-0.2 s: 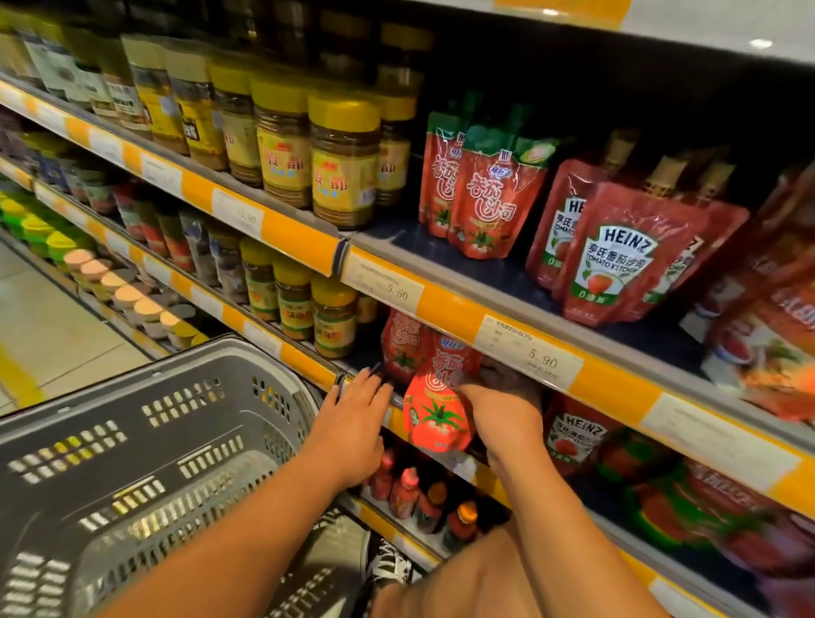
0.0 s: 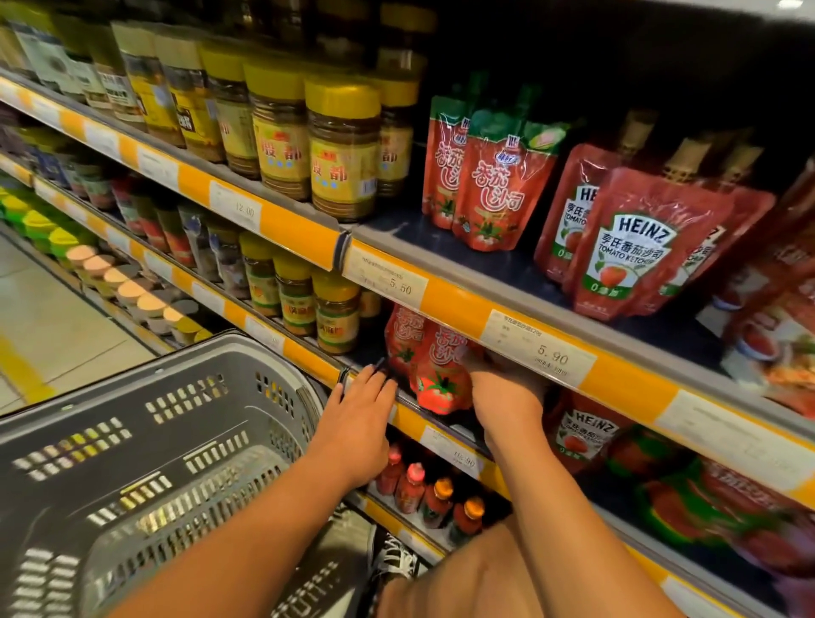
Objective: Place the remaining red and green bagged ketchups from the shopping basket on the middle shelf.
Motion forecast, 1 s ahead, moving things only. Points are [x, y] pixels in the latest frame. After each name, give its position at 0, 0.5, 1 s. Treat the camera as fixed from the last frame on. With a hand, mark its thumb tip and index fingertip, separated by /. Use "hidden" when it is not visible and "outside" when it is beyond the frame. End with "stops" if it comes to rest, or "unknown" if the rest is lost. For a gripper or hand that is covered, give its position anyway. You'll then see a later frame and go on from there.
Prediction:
right hand: [458, 345]/[468, 341] [449, 368]/[466, 352] [447, 387]/[459, 377]

